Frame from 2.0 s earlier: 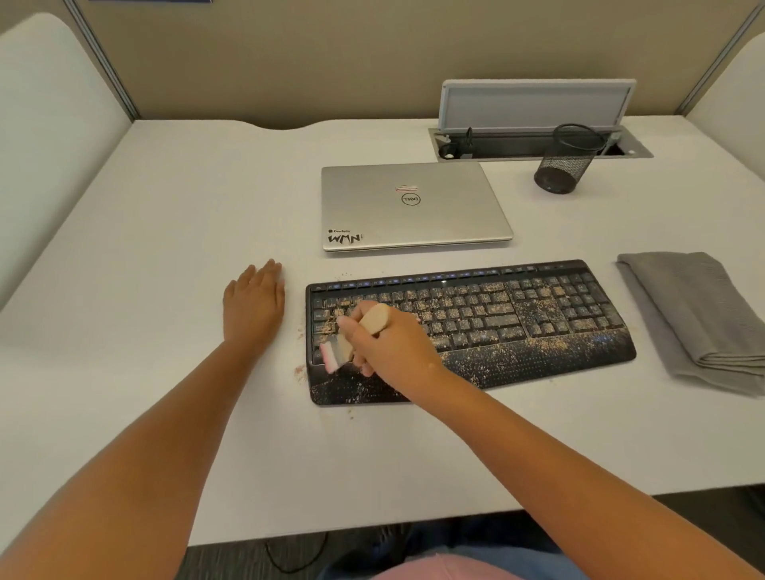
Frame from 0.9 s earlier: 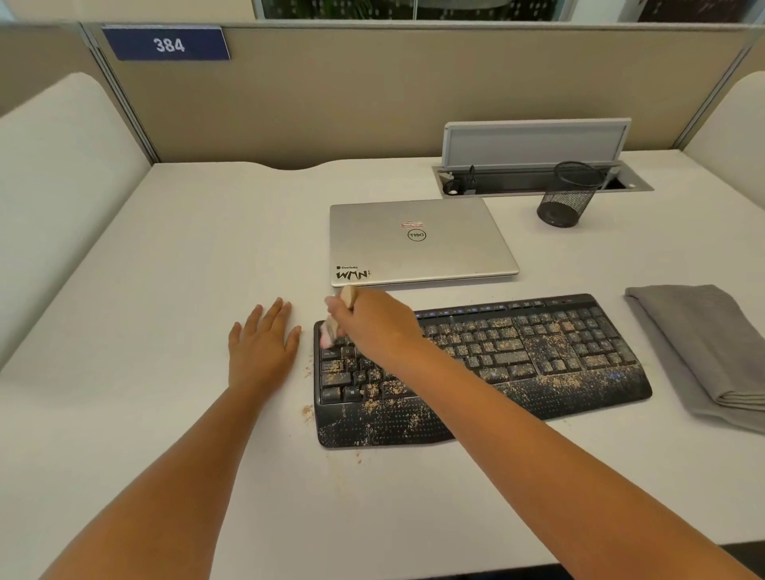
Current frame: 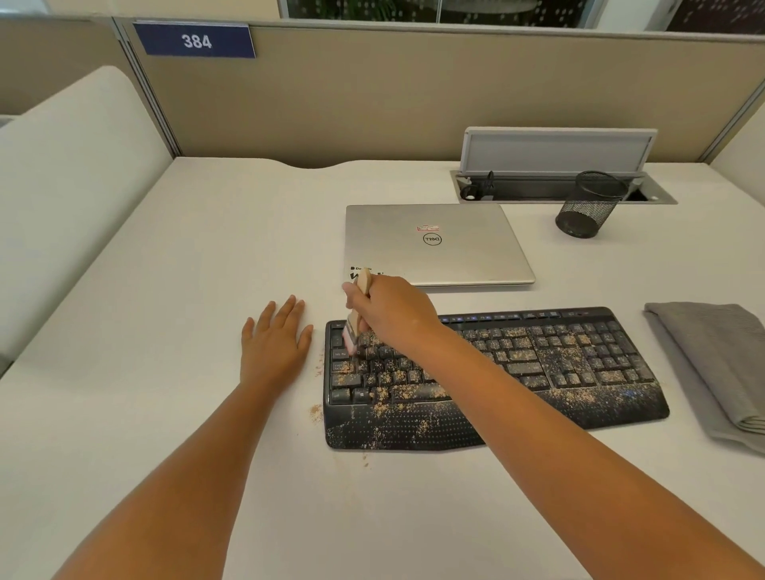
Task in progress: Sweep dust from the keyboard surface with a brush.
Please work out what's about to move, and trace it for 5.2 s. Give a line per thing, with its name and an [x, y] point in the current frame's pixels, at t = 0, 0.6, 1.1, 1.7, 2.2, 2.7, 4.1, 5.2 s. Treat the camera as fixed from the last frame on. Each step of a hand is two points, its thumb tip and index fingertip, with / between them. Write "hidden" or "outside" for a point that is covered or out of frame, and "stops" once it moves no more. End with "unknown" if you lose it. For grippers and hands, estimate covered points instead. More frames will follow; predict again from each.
small wooden brush with pink bristles: [356, 312] [361, 319] [381, 313] [368, 307] [379, 308] [384, 311] [400, 318] [377, 314]
left hand: [305, 324]/[296, 298] [305, 324]/[295, 298] [303, 324]/[295, 298] [304, 323]/[296, 299] [304, 323]/[296, 299] [303, 324]/[296, 298] [297, 335]/[285, 314] [295, 332]/[284, 313]
right hand: [344, 279]/[355, 310] [352, 294]/[361, 325] [366, 283]/[374, 312] [359, 282]/[364, 309] [369, 276]/[378, 308] [377, 287]/[381, 315] [398, 294]/[400, 324] [372, 287]/[383, 319]

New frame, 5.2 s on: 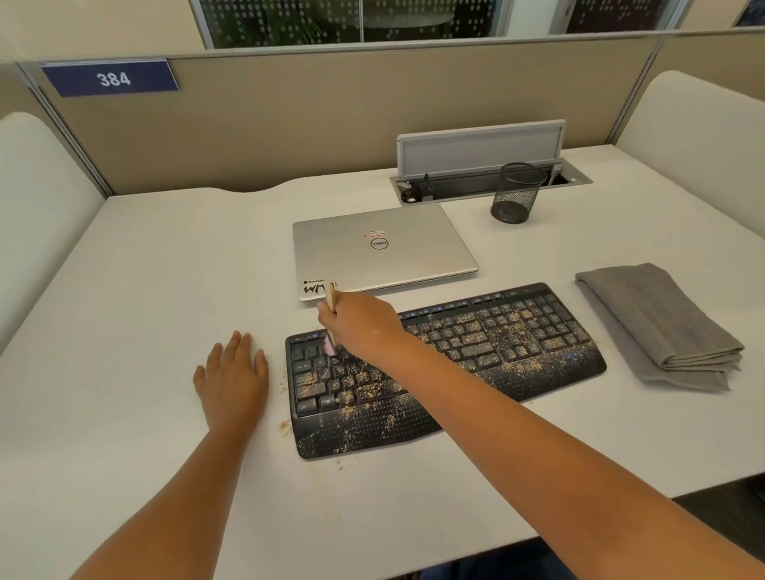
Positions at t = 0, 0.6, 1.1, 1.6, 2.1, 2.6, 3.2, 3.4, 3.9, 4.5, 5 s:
small wooden brush with pink bristles: [330, 321] [309, 321] [304, 324] [310, 313] [326, 328] [361, 321] [373, 312] [401, 313] [458, 302] [454, 292] [383, 308]
right hand: [321, 296]/[336, 325] [299, 303]/[312, 327] [290, 304]/[302, 327] [295, 312]/[297, 314] [320, 319]/[323, 322] [350, 308]/[353, 313] [363, 300]/[372, 303] [393, 302]/[398, 305] [447, 291]/[453, 293] [431, 283]/[440, 289] [372, 293]/[382, 297]

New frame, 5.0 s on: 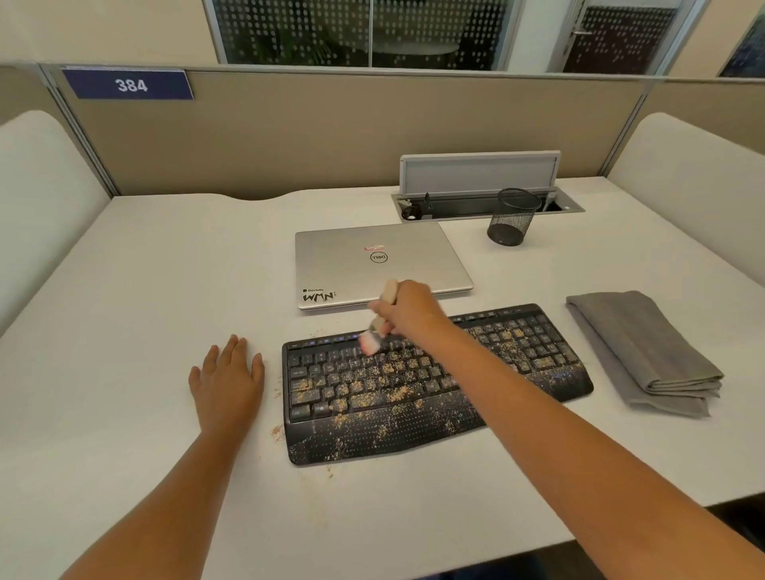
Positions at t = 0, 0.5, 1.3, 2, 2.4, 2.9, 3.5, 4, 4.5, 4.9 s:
small wooden brush with pink bristles: [380, 319] [355, 320] [354, 316] [369, 311] [364, 314] [365, 326] [383, 316] [397, 322] [396, 306] [401, 302]
right hand: [370, 304]/[380, 309] [350, 303]/[361, 306] [348, 299]/[357, 312] [361, 290]/[370, 303] [358, 299]/[368, 313] [356, 302]/[363, 322] [377, 296]/[375, 316] [384, 297]/[386, 321] [385, 285]/[389, 309] [392, 281]/[394, 303]

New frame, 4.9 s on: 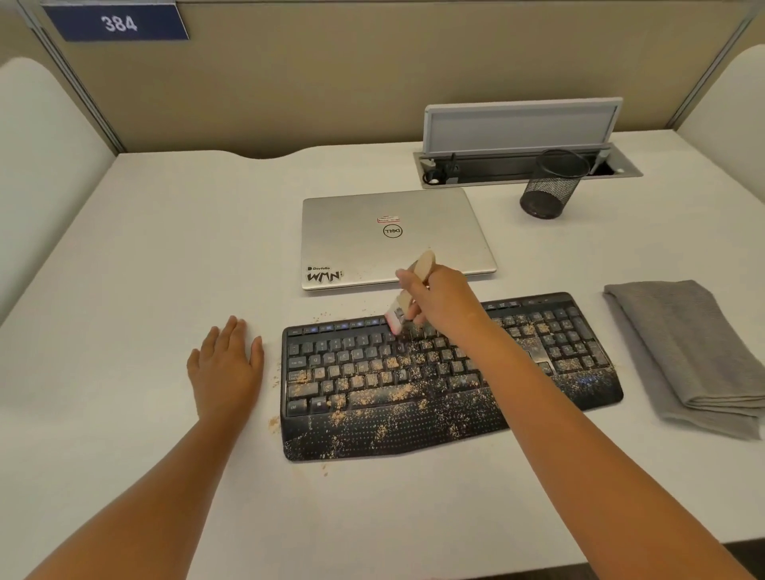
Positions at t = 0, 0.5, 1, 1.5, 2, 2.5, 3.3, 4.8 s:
small wooden brush with pink bristles: [409, 294] [409, 311] [430, 298] [432, 298] [445, 301] [442, 291] [394, 312] [458, 300]
right hand: [399, 271]/[401, 294] [397, 281]/[404, 303] [419, 273]/[419, 296] [423, 279]/[423, 298] [435, 278]/[433, 293] [427, 274]/[435, 286] [374, 296]/[385, 306] [457, 286]/[462, 287]

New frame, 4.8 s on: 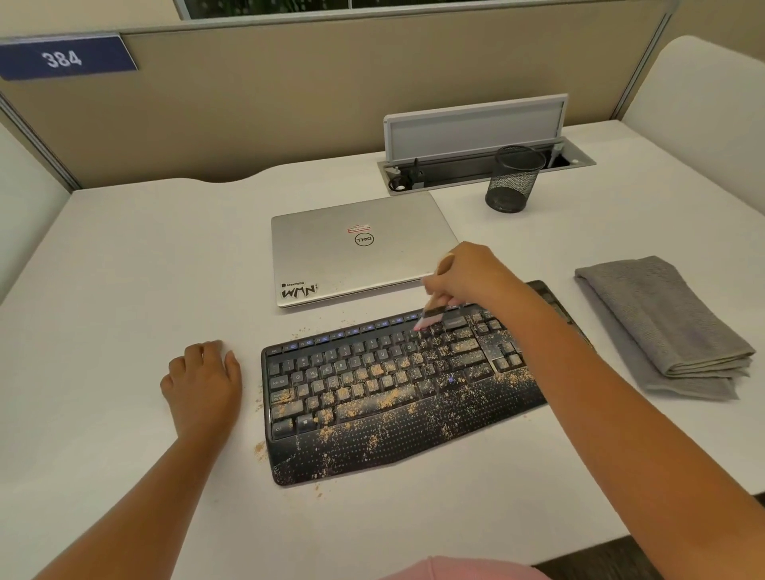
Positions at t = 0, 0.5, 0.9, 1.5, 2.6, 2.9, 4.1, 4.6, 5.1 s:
small wooden brush with pink bristles: [435, 298] [430, 299] [436, 290] [441, 294] [453, 279] [449, 291] [423, 292] [421, 304] [406, 297]
right hand: [432, 284]/[437, 285] [420, 287]/[428, 296] [421, 272]/[438, 279] [432, 278]/[443, 290] [441, 271]/[445, 276] [440, 277]/[444, 286] [415, 286]/[420, 300] [412, 294]/[416, 303] [394, 290]/[401, 305]

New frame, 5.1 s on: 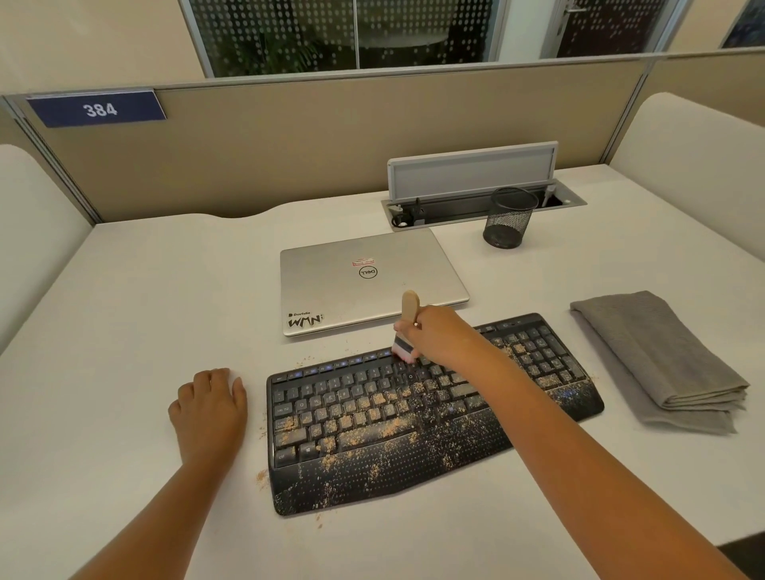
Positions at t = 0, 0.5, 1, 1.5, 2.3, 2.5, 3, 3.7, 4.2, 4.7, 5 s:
small wooden brush with pink bristles: [408, 328] [401, 339] [404, 341] [416, 325] [420, 329] [419, 339] [432, 328] [456, 322] [472, 319] [475, 311] [483, 318]
right hand: [396, 320]/[402, 335] [390, 338]/[395, 342] [391, 339]/[395, 339] [403, 327]/[412, 329] [410, 330]/[418, 334] [410, 336]/[419, 339] [424, 326]/[429, 333] [429, 300]/[445, 327] [447, 286]/[460, 322] [459, 280]/[466, 316] [471, 282]/[478, 312]

